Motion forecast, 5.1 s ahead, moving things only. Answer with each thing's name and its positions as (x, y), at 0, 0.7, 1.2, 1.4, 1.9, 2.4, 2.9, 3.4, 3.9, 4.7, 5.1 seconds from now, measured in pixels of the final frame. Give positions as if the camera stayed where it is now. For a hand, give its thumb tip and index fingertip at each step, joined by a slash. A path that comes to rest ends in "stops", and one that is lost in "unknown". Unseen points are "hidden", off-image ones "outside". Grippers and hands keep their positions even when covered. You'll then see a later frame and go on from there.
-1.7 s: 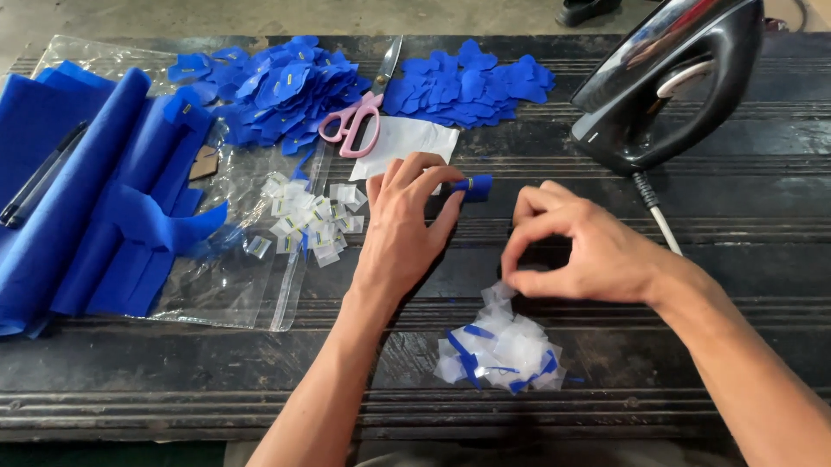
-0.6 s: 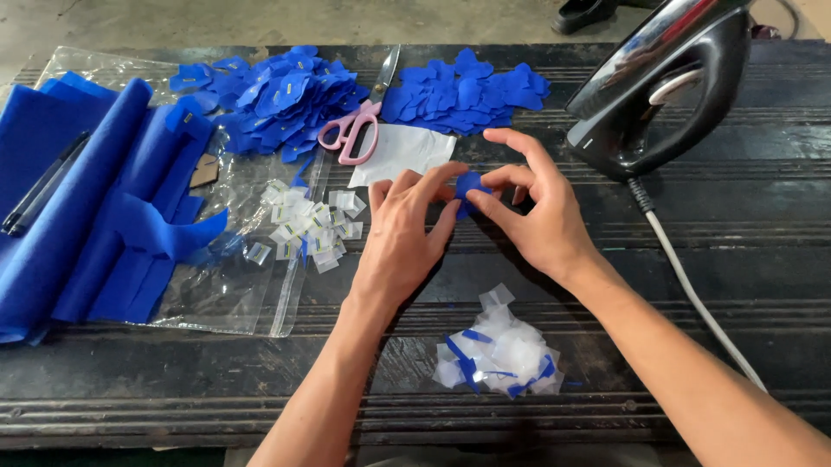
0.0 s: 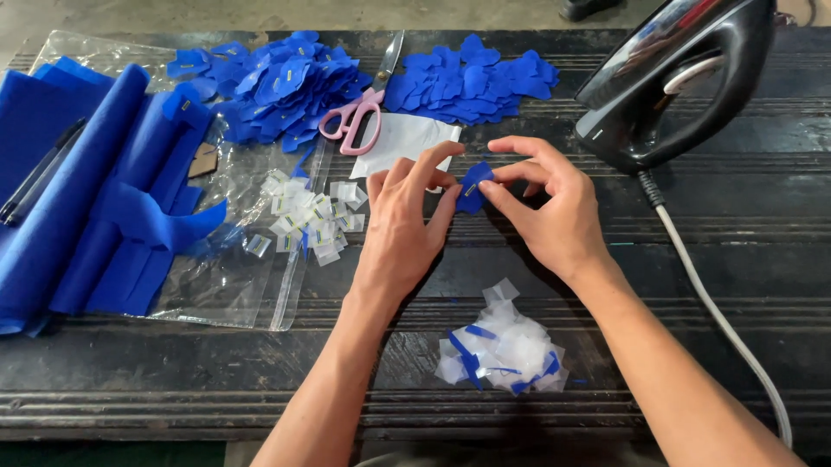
blue fabric petal with label: (473, 188) (470, 189) (472, 184) (419, 144) hidden hidden hidden hidden hidden hidden hidden
left hand: (458, 190)/(459, 146) (465, 192)/(455, 144) (462, 187)/(455, 162) (400, 143)/(406, 133) (250, 60)/(272, 72) (447, 166)/(445, 164) (454, 173)/(444, 175) (452, 173)/(442, 178) (451, 171)/(442, 178) (457, 189)/(475, 197) (453, 189)/(470, 200)
right hand: (480, 186)/(487, 148) (482, 187)/(484, 154) (483, 184)/(484, 155) (501, 175)/(492, 156) (500, 182)/(488, 169) (495, 179)/(487, 165) (495, 137)/(484, 120) (466, 110)/(469, 87) (483, 101)/(483, 91) (503, 192)/(492, 190) (488, 191)/(490, 182)

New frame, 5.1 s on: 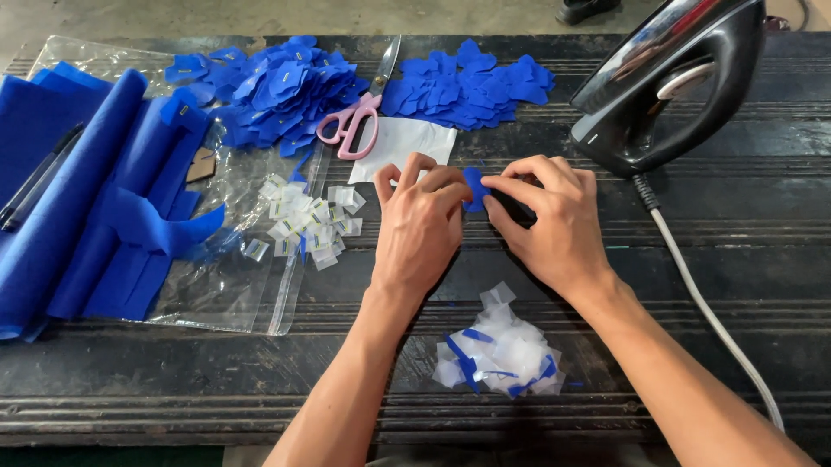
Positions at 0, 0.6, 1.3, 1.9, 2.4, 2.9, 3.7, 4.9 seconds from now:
small translucent label: hidden hidden hidden (354, 202) (412, 193) (481, 182) (485, 191) (475, 197)
left hand: (450, 193)/(468, 204) (448, 192)/(468, 193) (355, 198)/(341, 198) (350, 195)/(348, 201) (380, 156)/(384, 153) (470, 183)/(477, 171) (475, 194)/(485, 179) (474, 214)/(470, 190)
right hand: (485, 195)/(487, 186) (490, 190)/(489, 186) (499, 183)/(494, 184) (499, 182)/(494, 183) (500, 179)/(491, 179) (488, 188)/(491, 175) (484, 198)/(491, 191) (479, 203)/(480, 193)

